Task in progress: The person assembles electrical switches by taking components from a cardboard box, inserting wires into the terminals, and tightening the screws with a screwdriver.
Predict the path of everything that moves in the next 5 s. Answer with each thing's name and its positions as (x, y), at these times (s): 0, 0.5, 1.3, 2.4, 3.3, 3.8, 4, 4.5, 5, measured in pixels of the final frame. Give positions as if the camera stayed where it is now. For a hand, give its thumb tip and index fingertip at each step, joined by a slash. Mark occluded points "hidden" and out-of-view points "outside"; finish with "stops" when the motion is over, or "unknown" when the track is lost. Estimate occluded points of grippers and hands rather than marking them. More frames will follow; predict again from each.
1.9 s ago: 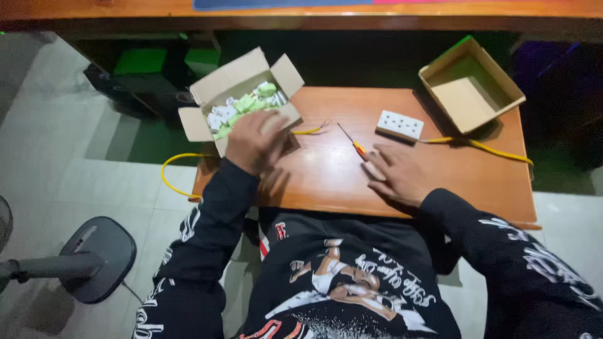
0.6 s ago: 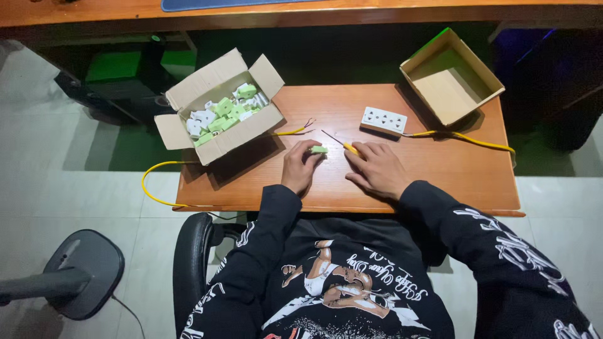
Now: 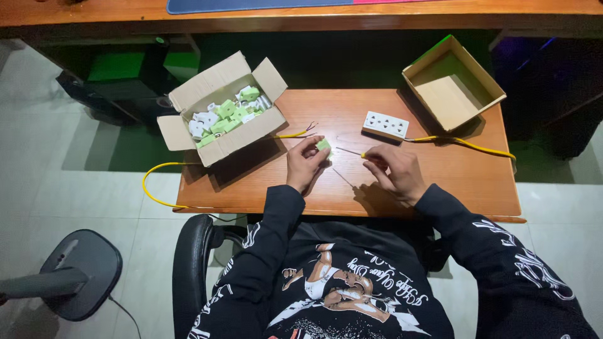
green plug base: (322, 146) (331, 150) stops
green plug cover: (322, 144) (332, 149) stops
right hand: (363, 162)/(364, 155) (360, 163)/(362, 157) (358, 164)/(365, 155) (362, 159)/(364, 155) (360, 161)/(359, 145) stops

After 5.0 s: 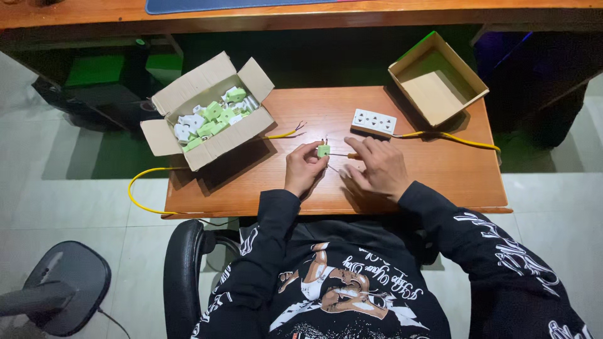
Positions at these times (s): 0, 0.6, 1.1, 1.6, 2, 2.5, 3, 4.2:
green plug base: (323, 151) (323, 152) (323, 151) (323, 151) (323, 149) (322, 137) stops
green plug cover: (323, 150) (323, 151) (323, 150) (323, 150) (323, 148) (323, 137) stops
left hand: (327, 159)/(323, 142) (327, 158)/(323, 142) (327, 157)/(322, 141) (327, 158)/(322, 141) (327, 157)/(321, 139) (324, 144)/(319, 133) (323, 140)/(319, 127) (322, 146)/(321, 133)
right hand: (347, 167)/(345, 140) (346, 166)/(346, 141) (349, 165)/(343, 147) (348, 170)/(342, 146) (354, 160)/(346, 145) (353, 166)/(352, 155) stops

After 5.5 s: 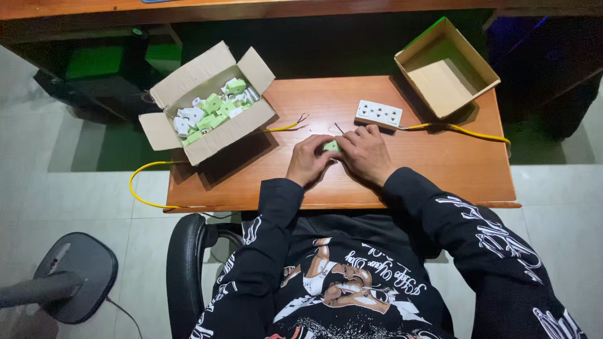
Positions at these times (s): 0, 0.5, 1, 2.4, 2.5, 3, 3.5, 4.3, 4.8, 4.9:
green plug cover: (331, 146) (332, 147) (334, 154) (341, 163) stops
left hand: (335, 152)/(334, 138) (331, 154)/(332, 140) (324, 151)/(320, 137) (330, 152)/(332, 144) (331, 151)/(332, 145) (321, 142)/(325, 140) (315, 138)/(316, 132) (315, 138)/(313, 131) stops
right hand: (334, 149)/(337, 140) (336, 153)/(339, 141) (337, 165)/(339, 148) (336, 146)/(339, 143) (334, 149)/(337, 146) (352, 151)/(355, 140) (353, 152)/(347, 135) (351, 151)/(340, 140) (350, 148)/(335, 140) (349, 147)/(335, 142)

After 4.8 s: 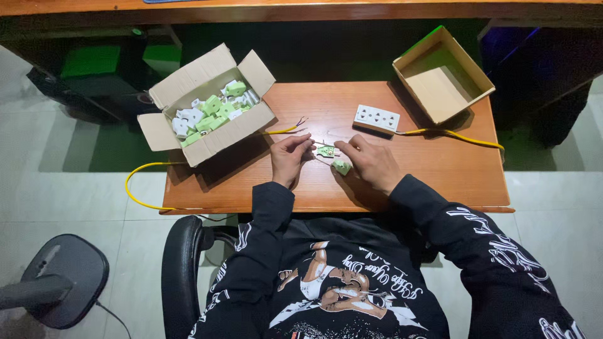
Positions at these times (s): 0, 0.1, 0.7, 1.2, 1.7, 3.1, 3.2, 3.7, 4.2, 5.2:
yellow-handled screwdriver: (337, 147) (337, 147) (339, 152) (340, 148) (341, 147) (344, 144) (345, 143) (349, 140) (360, 138) (366, 142)
metal plug pin: (311, 140) (311, 140) (312, 143) (313, 143) (313, 142) (313, 140) (313, 139) (314, 140) (317, 135) (323, 134)
left hand: (312, 142)/(310, 134) (311, 141)/(309, 134) (313, 143)/(311, 136) (315, 145)/(313, 138) (315, 145)/(313, 136) (314, 144)/(311, 133) (315, 144)/(312, 133) (316, 145)/(312, 132) (317, 142)/(316, 126) (334, 154)/(336, 150)
right hand: (349, 152)/(334, 144) (348, 152)/(334, 146) (340, 157)/(339, 149) (339, 157)/(341, 145) (344, 151)/(340, 145) (351, 141)/(344, 128) (355, 140)/(348, 126) (352, 142)/(347, 127) (366, 134)/(359, 121) (371, 135)/(365, 121)

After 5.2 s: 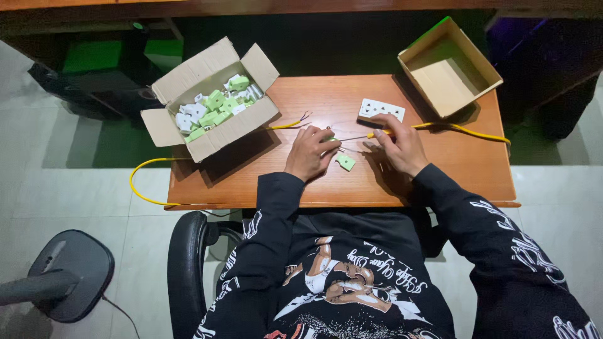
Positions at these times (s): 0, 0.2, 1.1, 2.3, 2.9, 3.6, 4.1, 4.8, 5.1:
metal plug pin: (338, 144) (337, 143) (335, 138) (328, 135) (332, 140) (332, 141) (331, 139) stops
left hand: (338, 148)/(339, 144) (335, 146)/(336, 144) (329, 143)/(335, 139) (328, 138)/(328, 131) (332, 146)/(334, 139) (331, 142)/(334, 136) (329, 142)/(334, 136) (327, 140)/(330, 130) (325, 138)/(325, 120)
right hand: (375, 129)/(369, 115) (374, 129)/(369, 115) (374, 130)/(369, 118) (364, 134)/(359, 128) (361, 140)/(360, 129) (366, 132)/(363, 134) (367, 130)/(362, 133) (366, 133)/(362, 126) (366, 133)/(360, 120)

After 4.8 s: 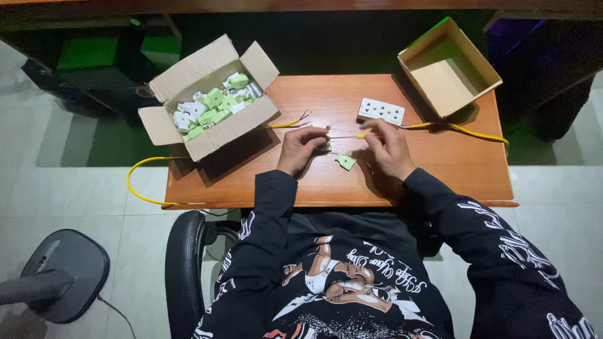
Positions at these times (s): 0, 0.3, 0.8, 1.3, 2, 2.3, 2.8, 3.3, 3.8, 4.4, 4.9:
metal plug pin: (327, 137) (327, 135) (328, 137) (329, 137) (328, 137) (328, 136) (327, 136) (341, 149) (344, 142) (344, 142) (337, 147)
yellow cable with stripped end: (285, 124) (285, 124) (285, 124) (285, 124) (285, 124) (285, 124) (285, 124) (285, 124) (273, 123) (273, 143) (278, 148)
left hand: (326, 139)/(329, 130) (324, 137)/(324, 119) (327, 141)/(326, 118) (327, 142)/(326, 117) (327, 142)/(325, 117) (326, 138)/(323, 116) (327, 139)/(327, 129) (342, 155)/(341, 146) (305, 121)/(300, 108) (320, 136)/(323, 131) (334, 151)/(336, 146)
right hand: (365, 133)/(361, 126) (365, 133)/(360, 120) (369, 127)/(361, 120) (367, 130)/(360, 118) (363, 138)/(357, 119) (371, 125)/(365, 116) (349, 145)/(352, 137) (343, 153)/(344, 151) (352, 147)/(351, 143) (351, 149)/(350, 145) (349, 150)/(349, 148)

